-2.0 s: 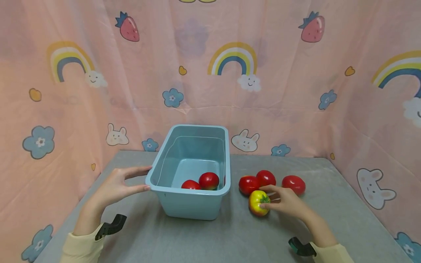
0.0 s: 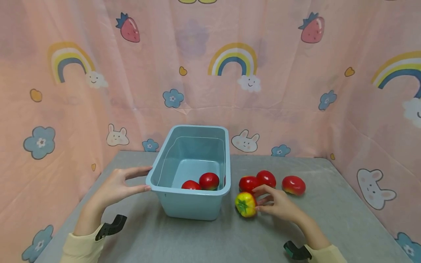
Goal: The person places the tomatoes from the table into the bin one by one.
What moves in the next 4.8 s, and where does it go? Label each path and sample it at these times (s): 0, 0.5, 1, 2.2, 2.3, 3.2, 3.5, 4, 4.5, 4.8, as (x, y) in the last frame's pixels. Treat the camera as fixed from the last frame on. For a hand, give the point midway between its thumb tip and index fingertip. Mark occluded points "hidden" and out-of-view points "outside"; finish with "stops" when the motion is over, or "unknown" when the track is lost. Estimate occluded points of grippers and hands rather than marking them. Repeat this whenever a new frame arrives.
yellow-topped red tomato with green stem: (246, 205) (234, 188) (234, 187) (236, 185) (237, 184) (245, 178) (246, 172) (246, 162) (241, 150) (237, 145)
right hand: (259, 200) (247, 191) (238, 184) (240, 184) (241, 184) (251, 177) (253, 171) (253, 161) (248, 151) (244, 145)

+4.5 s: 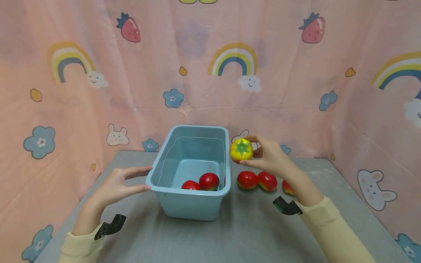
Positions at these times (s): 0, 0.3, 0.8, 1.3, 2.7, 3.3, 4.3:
yellow-topped red tomato with green stem: (241, 150) (238, 145) (229, 138) (218, 135) (196, 150) (185, 162) (185, 162)
right hand: (248, 151) (245, 145) (237, 138) (225, 135) (205, 135) (217, 142) (243, 151)

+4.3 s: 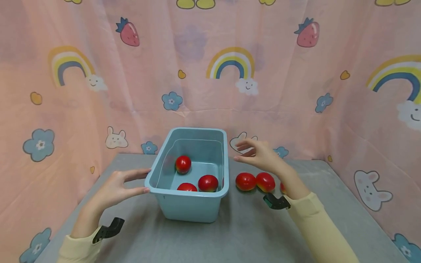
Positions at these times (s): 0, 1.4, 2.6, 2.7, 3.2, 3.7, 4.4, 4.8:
red tomato: (282, 188) (282, 188) (282, 188) (282, 188) (282, 188) (289, 182) stops
right hand: (240, 153) (270, 163) (296, 171) (297, 171) (298, 177) (295, 180) (294, 183) (294, 184)

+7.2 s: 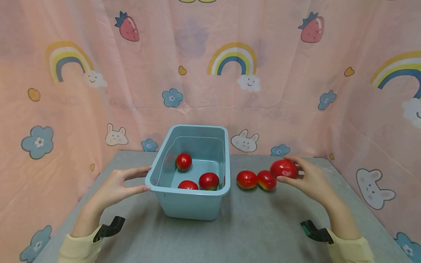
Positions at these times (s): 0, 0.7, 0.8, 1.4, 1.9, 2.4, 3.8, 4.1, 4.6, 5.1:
red tomato: (284, 170) (272, 163) (270, 161) (261, 153) (250, 147) (238, 143) (212, 137) (207, 186) stops
right hand: (286, 167) (274, 160) (272, 159) (263, 151) (253, 146) (241, 142) (220, 132) (220, 132) (232, 138) (244, 144)

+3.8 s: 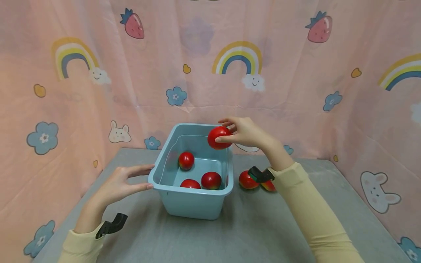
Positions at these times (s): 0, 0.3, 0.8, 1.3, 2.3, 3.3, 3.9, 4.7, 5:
red tomato: (220, 137) (214, 188) stops
right hand: (224, 132) (224, 132) (236, 138) (248, 144) (265, 158) (276, 172) (276, 174) (272, 175) (272, 175)

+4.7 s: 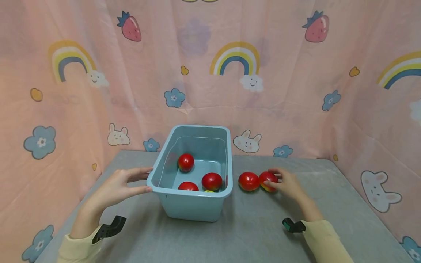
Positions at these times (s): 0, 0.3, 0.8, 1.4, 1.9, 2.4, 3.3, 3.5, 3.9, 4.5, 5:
red tomato: (268, 181) (268, 181) (268, 181) (269, 181) (272, 178) (273, 175) (270, 170) (268, 167) (263, 163) (253, 157) (243, 150)
right hand: (272, 175) (271, 175) (271, 175) (272, 174) (275, 172) (276, 171) (273, 166) (271, 165) (266, 160) (257, 153) (247, 148)

